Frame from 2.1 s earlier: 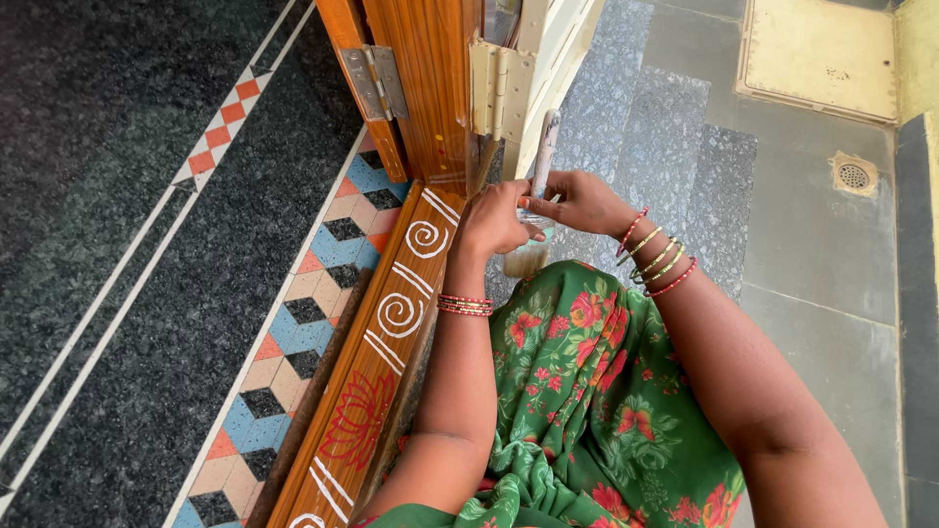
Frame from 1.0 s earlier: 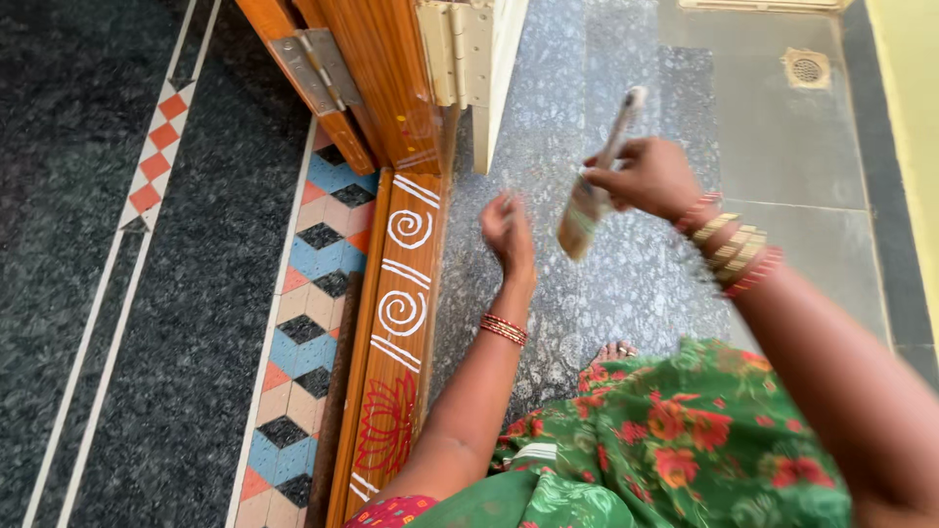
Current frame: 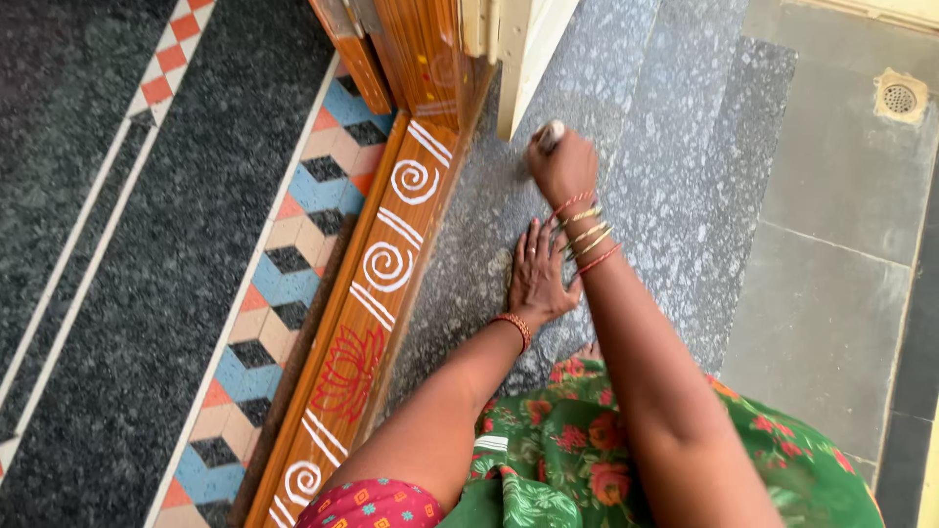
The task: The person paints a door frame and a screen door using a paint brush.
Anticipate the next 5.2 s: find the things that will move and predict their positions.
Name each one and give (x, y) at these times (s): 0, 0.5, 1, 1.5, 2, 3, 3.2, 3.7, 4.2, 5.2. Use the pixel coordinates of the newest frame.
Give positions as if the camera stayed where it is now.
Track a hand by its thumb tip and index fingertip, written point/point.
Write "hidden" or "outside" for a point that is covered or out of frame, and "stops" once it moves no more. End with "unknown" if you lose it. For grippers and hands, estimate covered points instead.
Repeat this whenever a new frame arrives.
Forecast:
white-handled paint brush: (544, 144) (540, 187) (444, 221) (463, 133) (489, 118) (463, 156) (469, 102) (453, 171) (459, 188) (492, 134)
left hand: (584, 279)/(563, 226) (576, 297)/(556, 250) (435, 371)/(429, 319) (463, 306)/(455, 265) (464, 267)/(448, 233) (462, 299)/(443, 261) (466, 299)/(445, 264) (479, 297)/(455, 262) (478, 297)/(453, 265) (491, 200)/(431, 175)
right hand: (533, 140)/(545, 141) (531, 187)/(533, 183) (432, 231)/(447, 212) (447, 142)/(464, 129) (466, 126)/(478, 117) (441, 160)/(455, 150) (450, 97)/(466, 78) (439, 175)/(441, 155) (442, 191)/(450, 170) (480, 133)/(482, 111)

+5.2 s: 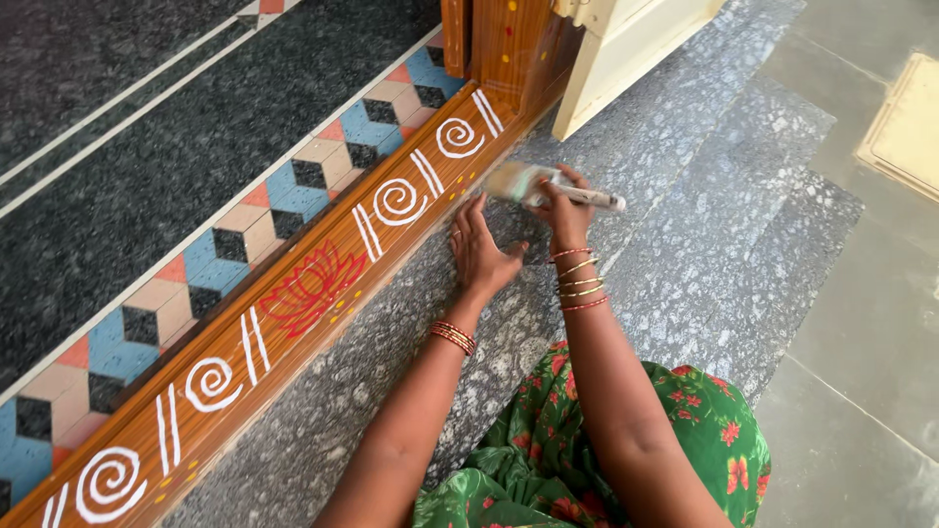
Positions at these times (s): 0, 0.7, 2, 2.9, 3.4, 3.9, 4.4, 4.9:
white-handled paint brush: (552, 189) (488, 225) (528, 173) (568, 201) (596, 191) (628, 150) (627, 143) (620, 149)
left hand: (525, 242)/(480, 190) (521, 225)/(502, 186) (536, 162)/(557, 150) (570, 199)/(583, 177) (578, 187)/(586, 161) (563, 201)/(537, 162) (572, 199)/(541, 160) (573, 195)/(538, 158)
right hand: (541, 183)/(551, 166) (530, 251)/(521, 215) (599, 207)/(590, 202) (573, 201)/(587, 173) (577, 186)/(586, 177) (630, 140)/(627, 135) (626, 129)/(621, 121) (629, 121)/(601, 139)

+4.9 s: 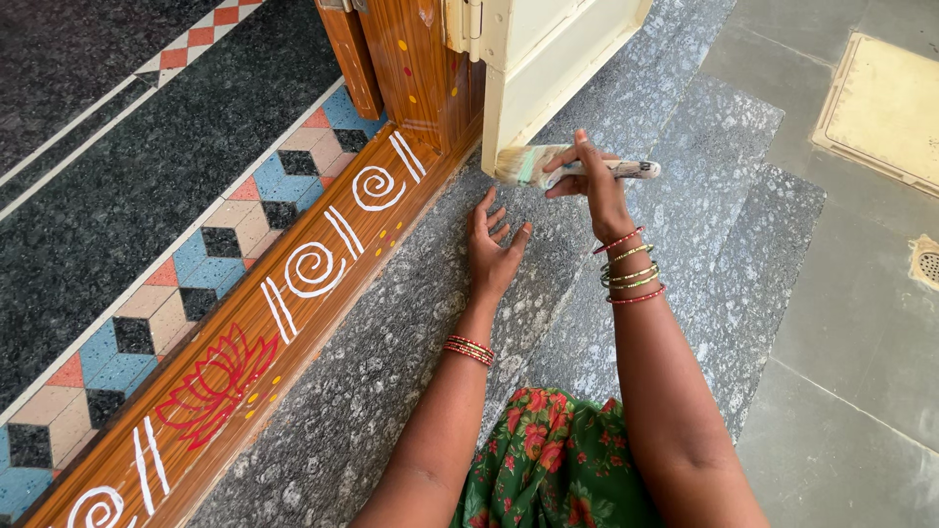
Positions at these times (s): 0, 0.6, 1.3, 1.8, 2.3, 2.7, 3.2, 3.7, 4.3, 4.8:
white-handled paint brush: (575, 167) (573, 154) (571, 167) (586, 146) (569, 165) (585, 146) (571, 169) stops
right hand: (579, 138)/(554, 159) (578, 137)/(554, 142) (576, 146)/(551, 152) (580, 138)/(571, 126) (570, 150)/(551, 147) (579, 139)/(570, 128) (572, 159)/(549, 156) (560, 164)/(540, 160) (565, 162)/(545, 159) (568, 164)/(549, 164)

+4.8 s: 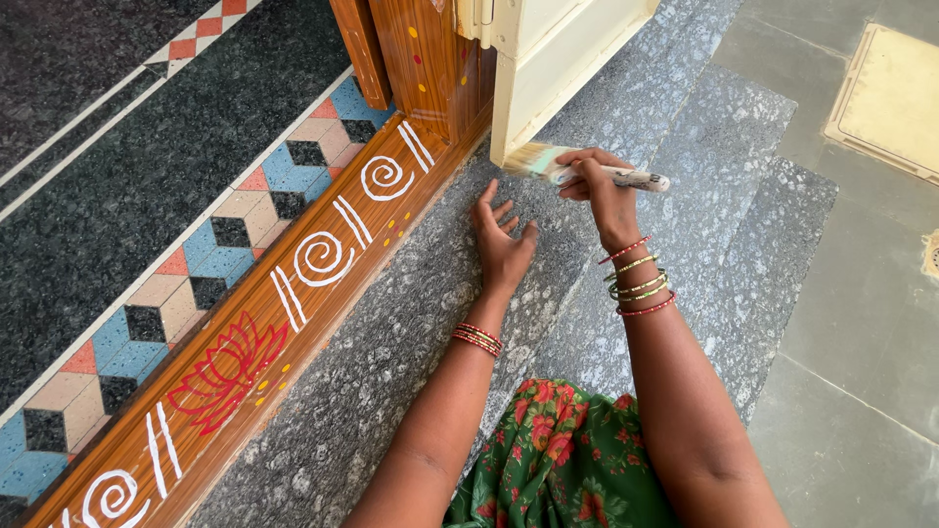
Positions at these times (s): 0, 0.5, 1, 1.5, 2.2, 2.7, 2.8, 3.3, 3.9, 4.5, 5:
white-handled paint brush: (584, 172) (581, 187) (531, 221) (516, 218) (518, 211) (474, 245) (467, 249) (429, 194) (444, 205) (485, 253) (495, 259)
left hand: (535, 221)/(495, 181) (488, 215)/(464, 189) (492, 254)/(459, 206) (488, 250)/(457, 207) (493, 254)/(490, 239) (476, 261)/(457, 222) (479, 245)/(468, 216) (457, 195)/(453, 176) (465, 201)/(464, 175) (502, 243)/(507, 241) (521, 255)/(523, 225)
right hand: (584, 164)/(565, 163) (582, 180)/(565, 177) (523, 217)/(511, 206) (503, 221)/(493, 208) (516, 212)/(514, 196) (475, 260)/(473, 230) (479, 272)/(467, 240) (588, 191)/(581, 180) (590, 193)/(583, 183) (592, 203)/(585, 191) (591, 213)/(582, 201)

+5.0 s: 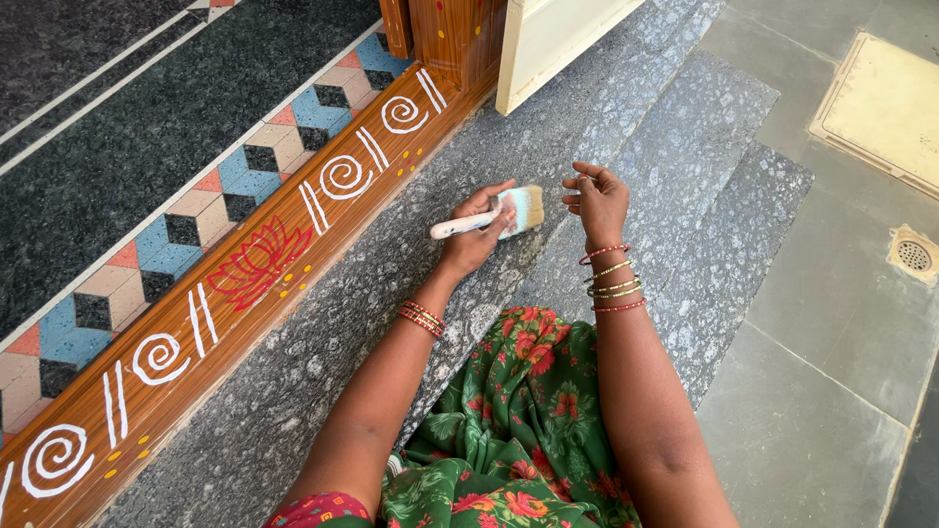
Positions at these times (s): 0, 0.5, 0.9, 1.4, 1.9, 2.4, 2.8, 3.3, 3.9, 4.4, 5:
white-handled paint brush: (489, 217) (477, 206) (444, 181) (449, 176) (467, 175) (483, 189) (493, 211) (458, 195) (470, 169) (487, 165) (501, 177)
left hand: (514, 213)/(516, 185) (475, 192)/(467, 182) (451, 175)/(440, 157) (456, 171)/(451, 163) (469, 172)/(466, 166) (496, 195)/(495, 192) (505, 211)/(504, 207) (470, 196)/(466, 193) (471, 167)/(467, 164) (496, 162)/(492, 161) (508, 175)/(503, 174)

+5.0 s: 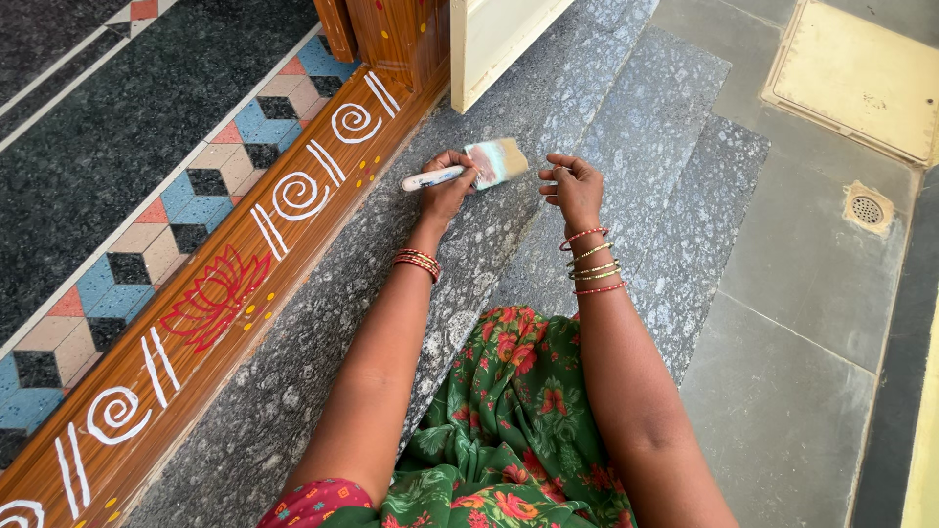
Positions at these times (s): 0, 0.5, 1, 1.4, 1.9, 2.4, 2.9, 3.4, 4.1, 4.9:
white-handled paint brush: (467, 170) (464, 171) (467, 184) (456, 181) (450, 184) (442, 197) (424, 179) (451, 205) (454, 184) (454, 214)
left hand: (473, 167)/(468, 166) (471, 165)/(466, 165) (478, 186)/(475, 184) (462, 179)/(457, 174) (463, 185)/(457, 179) (449, 194)/(443, 188) (440, 178)/(434, 175) (461, 206)/(456, 203) (458, 175)/(460, 179) (481, 231)/(451, 189)
right hand: (560, 170)/(549, 158) (567, 165)/(557, 153) (567, 165)/(557, 153) (562, 166)/(552, 154) (563, 166)/(553, 155) (568, 163)/(559, 151) (562, 165)/(551, 153) (560, 163)/(550, 151) (556, 168)/(546, 158) (444, 220)/(438, 174)

